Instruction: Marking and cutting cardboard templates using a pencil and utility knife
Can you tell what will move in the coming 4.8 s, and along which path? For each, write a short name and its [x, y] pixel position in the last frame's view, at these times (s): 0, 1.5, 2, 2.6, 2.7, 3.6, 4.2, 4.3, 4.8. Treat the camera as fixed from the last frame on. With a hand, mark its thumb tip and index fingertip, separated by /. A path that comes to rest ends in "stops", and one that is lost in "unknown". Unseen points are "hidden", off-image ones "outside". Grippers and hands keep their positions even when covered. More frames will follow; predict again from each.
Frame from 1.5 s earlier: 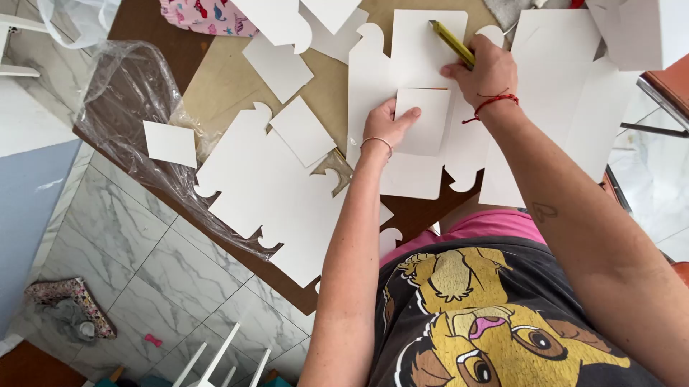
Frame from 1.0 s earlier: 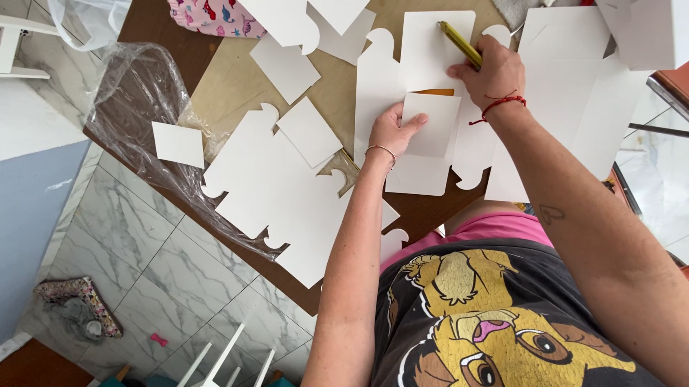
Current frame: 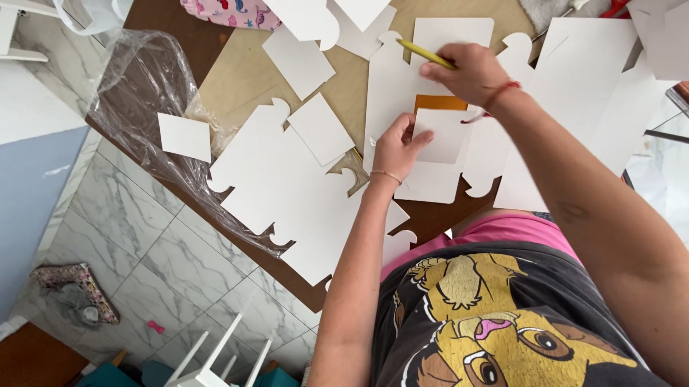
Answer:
yellow utility knife: [427, 55] [477, 48] [680, 4] [646, 135] [653, 162] outside outside [665, 205] [461, 153]
white cardboard rectangle cutout: [441, 135] [454, 96] outside outside stops
white box template with window: [517, 124] [504, 127] [522, 122] [519, 134] [520, 135] [545, 209] [580, 60] outside outside
left hand: [433, 133]/[424, 130] [433, 186]/[400, 123] [406, 180]/[400, 164] [408, 220]/[391, 202] [408, 225]/[391, 205] [425, 257]/[408, 262] [401, 330]/[422, 270] [399, 274]/[416, 245] [347, 161]/[364, 140]
right hand: [421, 69]/[439, 76] [467, 71]/[475, 70] outside/[633, 3] [625, 137]/[636, 117] [631, 167]/[638, 156] [654, 260]/[664, 260] [676, 226]/[685, 234] [601, 172]/[621, 171] [438, 167]/[429, 152]

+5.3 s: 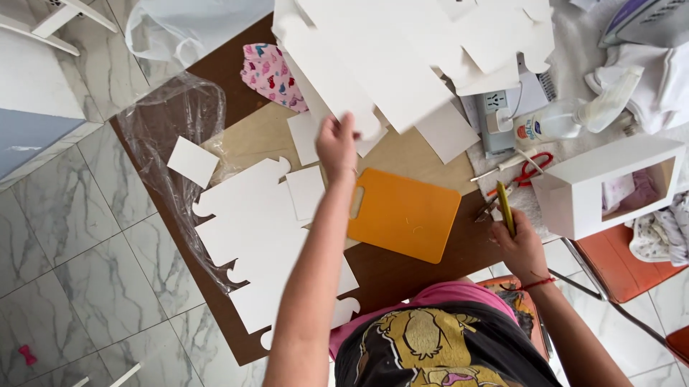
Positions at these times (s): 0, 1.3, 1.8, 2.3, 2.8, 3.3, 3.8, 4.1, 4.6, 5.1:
yellow utility knife: [506, 211] [432, 222] [448, 216] [435, 224] stops
white cardboard box template: [264, 253] [275, 246] [274, 248] [269, 247] [247, 272] [235, 256] [393, 260] [407, 271] [390, 267] [390, 267]
small white rectangular stencil card: [306, 191] [306, 191] [306, 191] [306, 191] [311, 197] [327, 224] [453, 280] [442, 275] [391, 244] [378, 239]
orange cutting board: [403, 214] [388, 234] [375, 245] [375, 245] [375, 245] [375, 245] hidden hidden hidden hidden
left hand: [349, 117]/[347, 122] [269, 320]/[236, 331] [267, 299]/[228, 313] [258, 312]/[225, 320] [190, 336]/[191, 341] [188, 349]/[185, 354] [326, 345]/[326, 337] [350, 335]/[345, 330] [318, 227]/[319, 231] [329, 223]/[319, 225]
right hand: [494, 224]/[498, 210] [427, 241]/[446, 225] [449, 230]/[456, 216] [331, 224]/[324, 205] [314, 191]/[314, 188] [323, 252]/[309, 246] [455, 295]/[460, 300] [450, 287]/[464, 302] [404, 252]/[414, 242] [394, 244]/[401, 235]

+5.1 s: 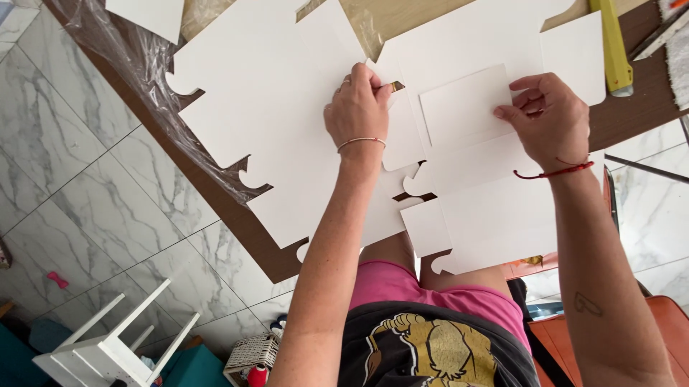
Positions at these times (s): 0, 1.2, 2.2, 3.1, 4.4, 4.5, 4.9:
yellow and black pencil: [394, 86] hidden [357, 86] [451, 123] [581, 113] [573, 115] [564, 120]
left hand: [386, 87]/[371, 90] [408, 86]/[373, 89] [352, 93]/[353, 89] [435, 140]/[440, 130] [524, 198]/[518, 133] [522, 185]/[509, 121] [514, 176]/[503, 116]
right hand: [498, 110]/[515, 93] [498, 109]/[517, 95] [502, 112]/[519, 95] [541, 101]/[556, 90] [566, 112]/[562, 102] [560, 115]/[553, 105] [550, 120]/[534, 113]

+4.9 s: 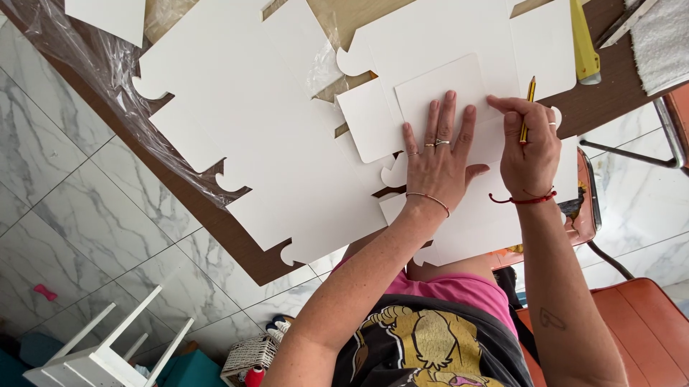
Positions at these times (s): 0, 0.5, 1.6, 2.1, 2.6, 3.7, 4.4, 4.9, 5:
yellow and black pencil: [527, 110] [525, 109] [430, 71] [514, 44] [503, 73] [506, 76] [514, 129] [444, 146] [442, 143]
left hand: [486, 167]/[471, 108] [484, 166]/[470, 107] [483, 166]/[465, 109] [479, 155]/[469, 104] [488, 146]/[469, 103] [484, 148]/[469, 106] [479, 143]/[469, 105] [403, 114]/[457, 93] [401, 113]/[456, 92]
right hand: [513, 110]/[498, 104] [506, 109]/[495, 103] [424, 74]/[422, 75] [502, 39]/[508, 42] [498, 71]/[494, 61] [502, 77]/[498, 64] [512, 128]/[509, 119] [442, 143]/[440, 142] [441, 140]/[439, 140]

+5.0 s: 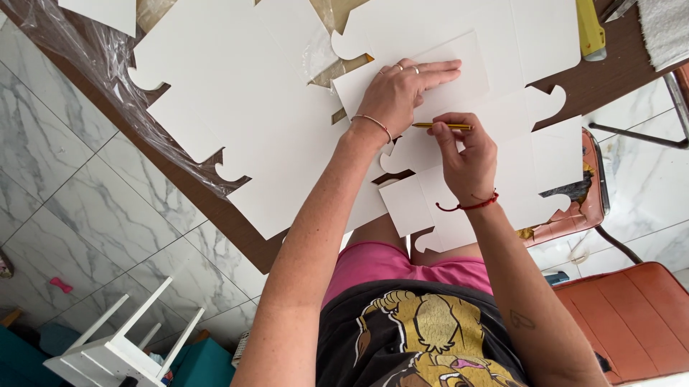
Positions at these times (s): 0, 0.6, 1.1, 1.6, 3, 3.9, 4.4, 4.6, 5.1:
yellow utility knife: [590, 26] [590, 26] [590, 26] [590, 26] [590, 26] outside outside outside outside
white cardboard box template: [466, 110] [466, 110] [466, 110] [466, 110] [466, 110] [466, 110] [490, 87] [482, 91] [466, 98]
small white rectangular stencil card: [445, 77] [445, 77] [445, 77] [445, 77] [441, 80] [232, 99] stops
yellow and black pencil: [442, 126] [476, 105] [523, 84] [387, 93] outside outside stops
left hand: [401, 97]/[457, 73] [398, 100]/[457, 72] [433, 93]/[455, 82] [452, 130]/[455, 107] [415, 101]/[408, 48] [376, 186]/[372, 187] [418, 181]/[417, 172] [410, 186]/[409, 177] [409, 138]/[425, 142]
right hand: [441, 123]/[439, 123] [471, 104]/[471, 103] [525, 83]/[525, 85] [409, 96]/[412, 97] outside [596, 17]/[620, 1] outside outside [586, 27]/outside

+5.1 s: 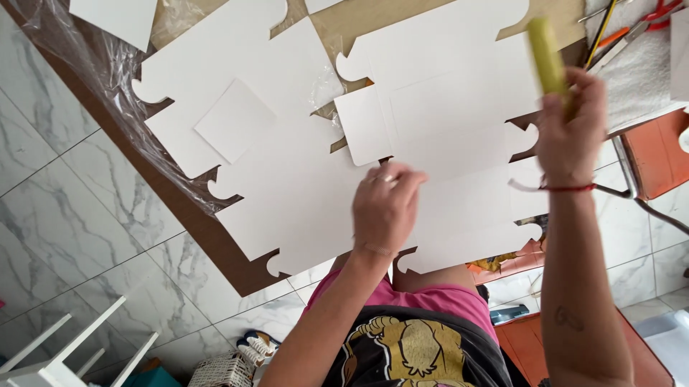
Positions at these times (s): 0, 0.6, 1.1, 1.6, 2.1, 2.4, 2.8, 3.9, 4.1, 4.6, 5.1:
yellow utility knife: [549, 65] [492, 98] [480, 99] [478, 99] [474, 98] [470, 102] [470, 112] [471, 102] [473, 99] [470, 99] [471, 107]
left hand: [407, 174]/[421, 180] [457, 152]/[431, 72] [458, 152]/[431, 71] [458, 151]/[430, 74] [460, 151]/[432, 73] [466, 150]/[433, 71] stops
right hand: [554, 97]/[563, 76] [499, 124]/[504, 132] [491, 124]/[494, 127] [489, 125]/[494, 126] [485, 127]/[492, 134] [480, 133]/[493, 143] [480, 142]/[493, 153] [489, 131]/[492, 109] [492, 127]/[493, 110] [486, 128]/[491, 118] [485, 135]/[494, 139]

